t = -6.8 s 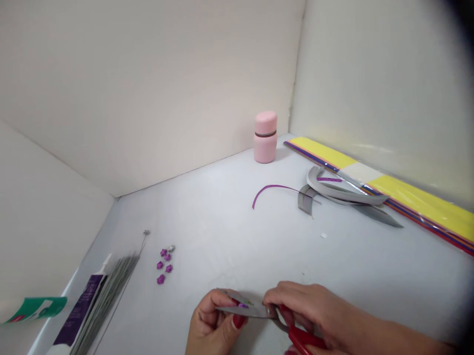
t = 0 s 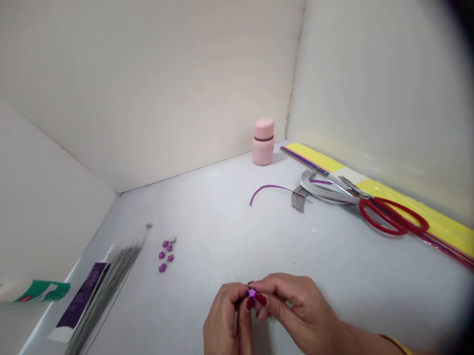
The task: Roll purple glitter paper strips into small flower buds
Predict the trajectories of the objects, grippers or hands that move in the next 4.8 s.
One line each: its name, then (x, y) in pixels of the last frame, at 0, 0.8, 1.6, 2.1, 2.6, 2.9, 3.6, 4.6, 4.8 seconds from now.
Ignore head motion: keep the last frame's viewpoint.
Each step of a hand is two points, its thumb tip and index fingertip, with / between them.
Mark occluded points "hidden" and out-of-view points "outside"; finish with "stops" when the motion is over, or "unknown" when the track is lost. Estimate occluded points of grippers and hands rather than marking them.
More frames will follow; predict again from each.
left hand: (243, 296)/(255, 301) (250, 294)/(253, 290) (253, 294)/(250, 290) unknown
right hand: (260, 296)/(248, 301) (257, 276)/(262, 304) (258, 295)/(254, 308) (259, 295)/(254, 306) (261, 294)/(248, 296) (263, 297)/(250, 301) (258, 292)/(249, 293) (263, 294)/(253, 301) (261, 292)/(247, 285)

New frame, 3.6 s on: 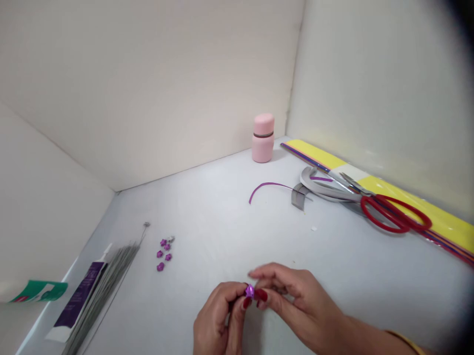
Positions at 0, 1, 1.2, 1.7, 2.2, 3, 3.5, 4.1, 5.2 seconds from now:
left hand: (243, 298)/(254, 296) (240, 300)/(251, 294) (243, 298)/(252, 290) (244, 301)/(255, 289) (245, 301)/(253, 293) (247, 300)/(255, 292) (251, 301)/(256, 293) (244, 303)/(257, 304) (242, 296)/(254, 285)
right hand: (257, 292)/(248, 292) (262, 294)/(252, 301) (260, 293)/(246, 285) (262, 293)/(250, 294) (261, 293)/(251, 294) (256, 292)/(254, 298) (252, 287)/(258, 297) (248, 289)/(252, 302) (253, 285)/(255, 300)

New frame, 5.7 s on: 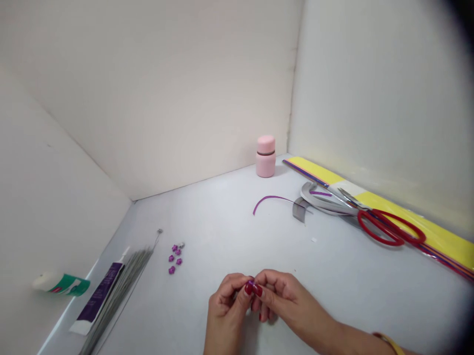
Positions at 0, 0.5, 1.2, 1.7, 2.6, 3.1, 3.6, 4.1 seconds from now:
purple glitter paper bud: (251, 284) (252, 282) (253, 290) (232, 280) (156, 266) (160, 262) stops
bunch of curved purple paper strips: (274, 196) (274, 196) (274, 196) (274, 196) (274, 196) (274, 196) (274, 196) (237, 239)
left hand: (250, 285)/(255, 289) (251, 287)/(256, 283) (248, 297)/(255, 285) (226, 281)/(233, 277) (156, 264)/(152, 255) (215, 274)/(209, 298) unknown
right hand: (254, 286)/(255, 299) (255, 278)/(254, 296) (256, 280)/(256, 305) (249, 288)/(250, 304) (247, 295)/(249, 306) (248, 282)/(255, 294) (290, 198)/(290, 192) (252, 242)/(254, 252)

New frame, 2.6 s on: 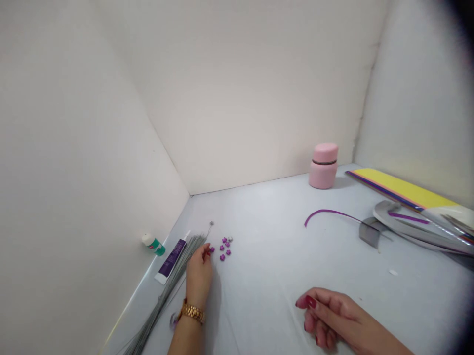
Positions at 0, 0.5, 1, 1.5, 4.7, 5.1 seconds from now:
bunch of curved purple paper strips: (331, 211) (331, 211) (331, 211) (285, 246) (377, 212) (377, 212)
left hand: (212, 248)/(209, 240) (266, 270)/(259, 289) unknown
right hand: (301, 298)/(301, 311) (302, 287)/(308, 303) (358, 215)/(358, 208) (306, 251)/(308, 262) (314, 277)/(302, 262) (324, 256)/(307, 253)

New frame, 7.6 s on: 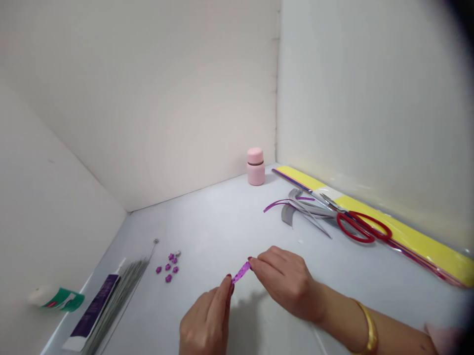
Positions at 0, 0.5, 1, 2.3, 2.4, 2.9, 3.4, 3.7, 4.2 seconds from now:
purple glitter strip with white back: (241, 273) (244, 274) (243, 281) (240, 284) (242, 285) (242, 288) (232, 283) (231, 281) (226, 281)
left hand: (227, 290)/(232, 278) (239, 289)/(241, 287) (245, 290)/(248, 297) (245, 286)/(245, 308) (246, 287)/(247, 307) (244, 287)/(245, 298) (236, 283)/(234, 293) (235, 283)/(232, 286) (232, 279)/(231, 291)
right hand: (257, 267)/(248, 271) (244, 275)/(249, 279) (241, 278)/(249, 283) (238, 284)/(246, 291) (239, 283)/(245, 291) (239, 285)/(246, 290) (238, 293)/(244, 300) (238, 299)/(245, 307) (241, 297)/(240, 298)

